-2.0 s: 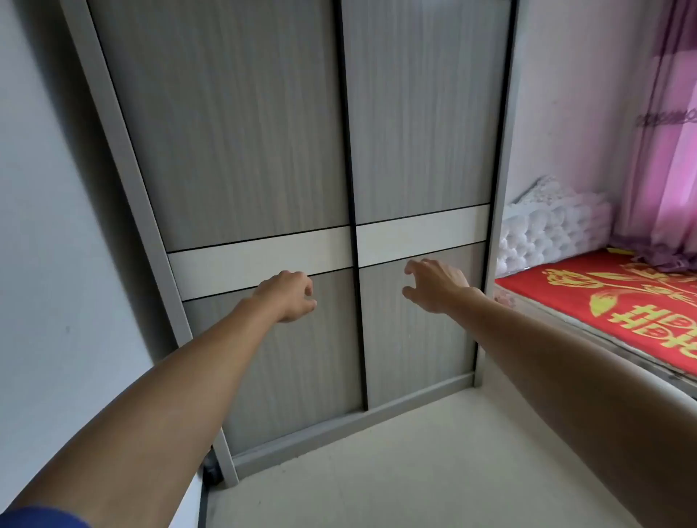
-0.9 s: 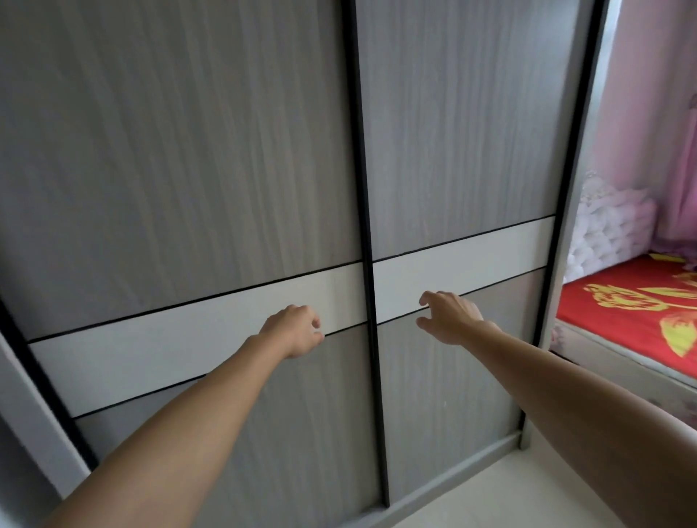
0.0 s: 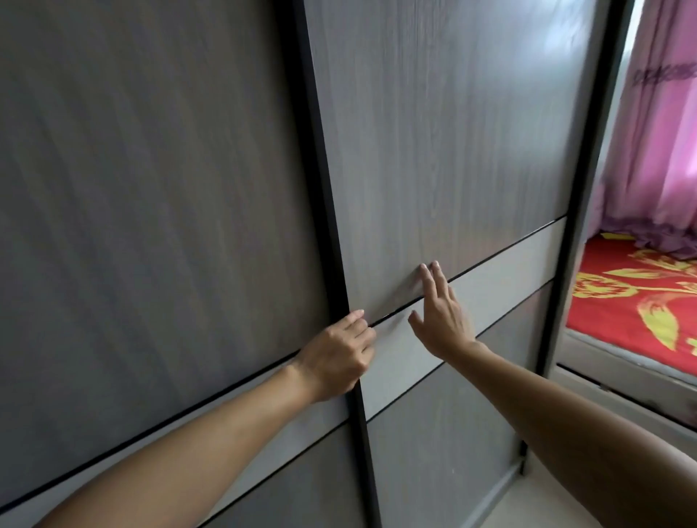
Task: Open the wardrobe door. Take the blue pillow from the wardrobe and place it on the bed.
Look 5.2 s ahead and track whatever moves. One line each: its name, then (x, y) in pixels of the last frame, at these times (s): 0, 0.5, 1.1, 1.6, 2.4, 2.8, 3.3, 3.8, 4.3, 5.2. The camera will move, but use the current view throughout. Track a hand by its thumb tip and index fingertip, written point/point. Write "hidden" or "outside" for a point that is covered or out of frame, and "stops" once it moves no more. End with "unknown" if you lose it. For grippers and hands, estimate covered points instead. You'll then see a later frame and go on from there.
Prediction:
grey sliding wardrobe door with white stripe: (463, 245) (450, 251) (369, 272) (268, 314) (97, 381) (83, 399) (165, 341) (165, 341) (165, 341) hidden
left hand: (345, 358)/(349, 357) (332, 384)/(335, 383) (153, 513)/(147, 517) outside outside outside outside (418, 488)/(403, 484) (439, 401)/(430, 407) (406, 388)/(396, 385)
right hand: (413, 312)/(425, 265) (404, 336)/(415, 286) (325, 399)/(293, 351) (151, 507)/(113, 441) outside outside (329, 524)/(321, 507) (535, 441)/(524, 428) (516, 370)/(510, 364) (406, 350)/(404, 342)

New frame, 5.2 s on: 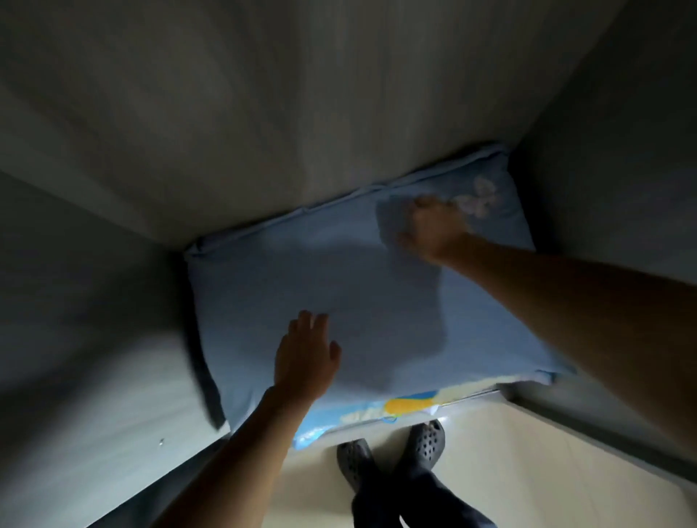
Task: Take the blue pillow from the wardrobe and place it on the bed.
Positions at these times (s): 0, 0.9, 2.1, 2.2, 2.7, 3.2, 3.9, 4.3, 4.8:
blue pillow: (365, 294) (384, 341) outside hidden hidden hidden hidden hidden hidden
left hand: (333, 338)/(324, 311) (335, 334)/(308, 248) outside outside unknown
right hand: (399, 234)/(410, 204) (444, 320)/(454, 289) outside outside unknown

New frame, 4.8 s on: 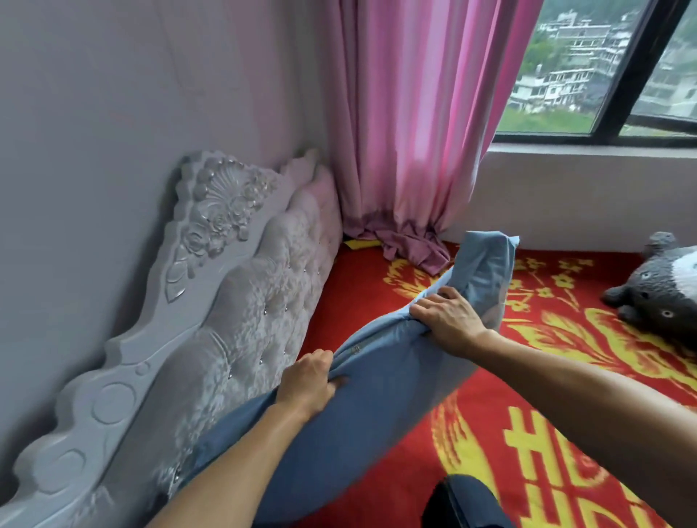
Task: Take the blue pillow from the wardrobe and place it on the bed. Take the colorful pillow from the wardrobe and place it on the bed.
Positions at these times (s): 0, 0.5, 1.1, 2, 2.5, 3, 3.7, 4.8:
blue pillow: (365, 392) (389, 286) (377, 284) (376, 294) (372, 307) (374, 295) stops
left hand: (348, 374)/(330, 366) (358, 305)/(338, 282) (357, 296)/(332, 279) (341, 294)/(332, 293) (332, 313)/(320, 306) (333, 334)/(326, 323) (270, 429)/(265, 425) outside
right hand: (427, 329)/(422, 322) (412, 226)/(403, 224) (378, 246)/(377, 232) (395, 270)/(407, 270) (393, 302)/(414, 298) (397, 320)/(405, 310) (361, 395)/(367, 392) outside

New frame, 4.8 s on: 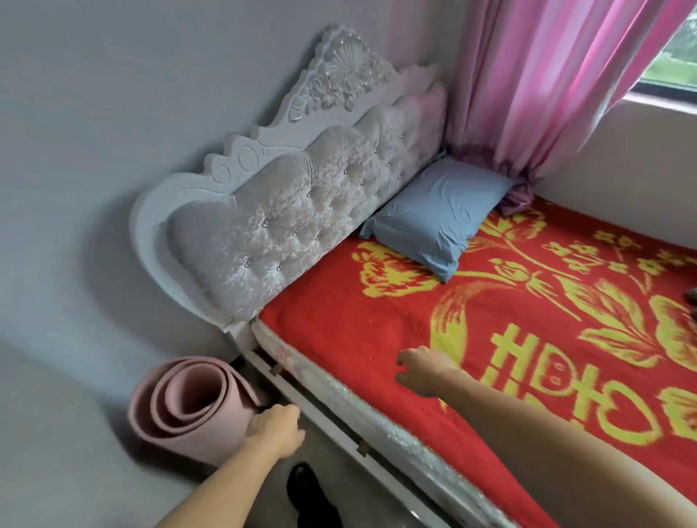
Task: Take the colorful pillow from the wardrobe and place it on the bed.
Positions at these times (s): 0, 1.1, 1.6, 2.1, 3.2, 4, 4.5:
left hand: (301, 428)/(294, 418) outside outside outside outside outside outside
right hand: (399, 372)/(402, 365) outside outside outside outside outside outside

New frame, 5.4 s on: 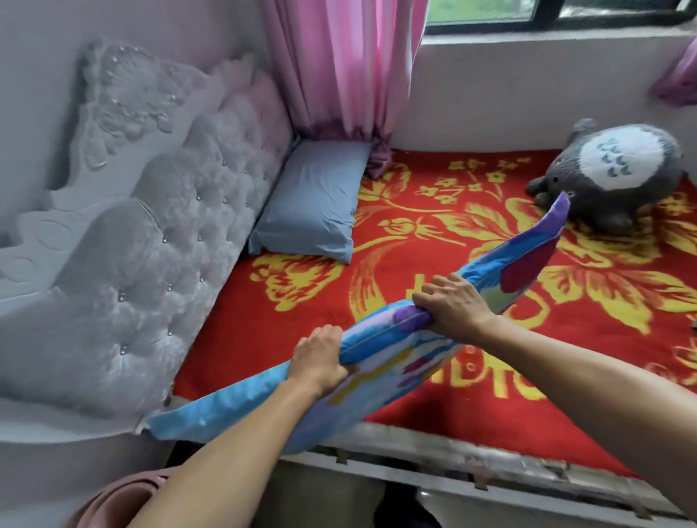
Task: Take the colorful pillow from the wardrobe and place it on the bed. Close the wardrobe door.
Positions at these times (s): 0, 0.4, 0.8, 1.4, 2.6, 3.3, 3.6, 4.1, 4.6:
colorful patterned pillow: (376, 359) (352, 321) (334, 309) (323, 315) (286, 308) (280, 306) (278, 312) stops
left hand: (360, 364)/(342, 343) (337, 311)/(327, 297) (312, 295)/(302, 268) (284, 292)/(273, 288) (245, 324)/(230, 304) (225, 337)/(233, 325) (222, 353)/(221, 350) (226, 428)/(221, 426) outside
right hand: (418, 334)/(429, 312) (387, 286)/(387, 263) (377, 320)/(394, 306) (365, 321)/(376, 345) (294, 307)/(310, 290) (290, 329)/(296, 309) (293, 334)/(300, 328) (287, 352)/(285, 343) outside

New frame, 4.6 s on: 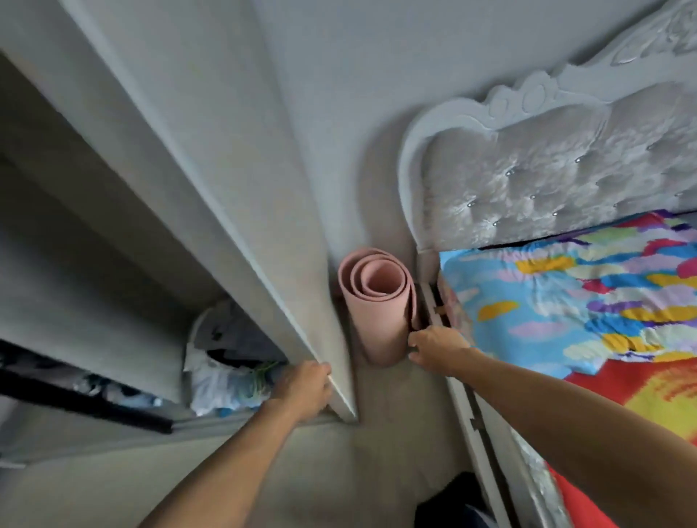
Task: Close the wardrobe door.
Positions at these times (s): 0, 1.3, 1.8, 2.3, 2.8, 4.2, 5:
grey sliding wardrobe door with white stripe: (71, 430) (71, 430) outside outside outside (136, 159) (173, 158)
left hand: (329, 380)/(327, 374) outside outside outside outside outside outside
right hand: (410, 352)/(414, 345) outside outside outside outside (44, 266)/(107, 270) (124, 258)/(188, 259)

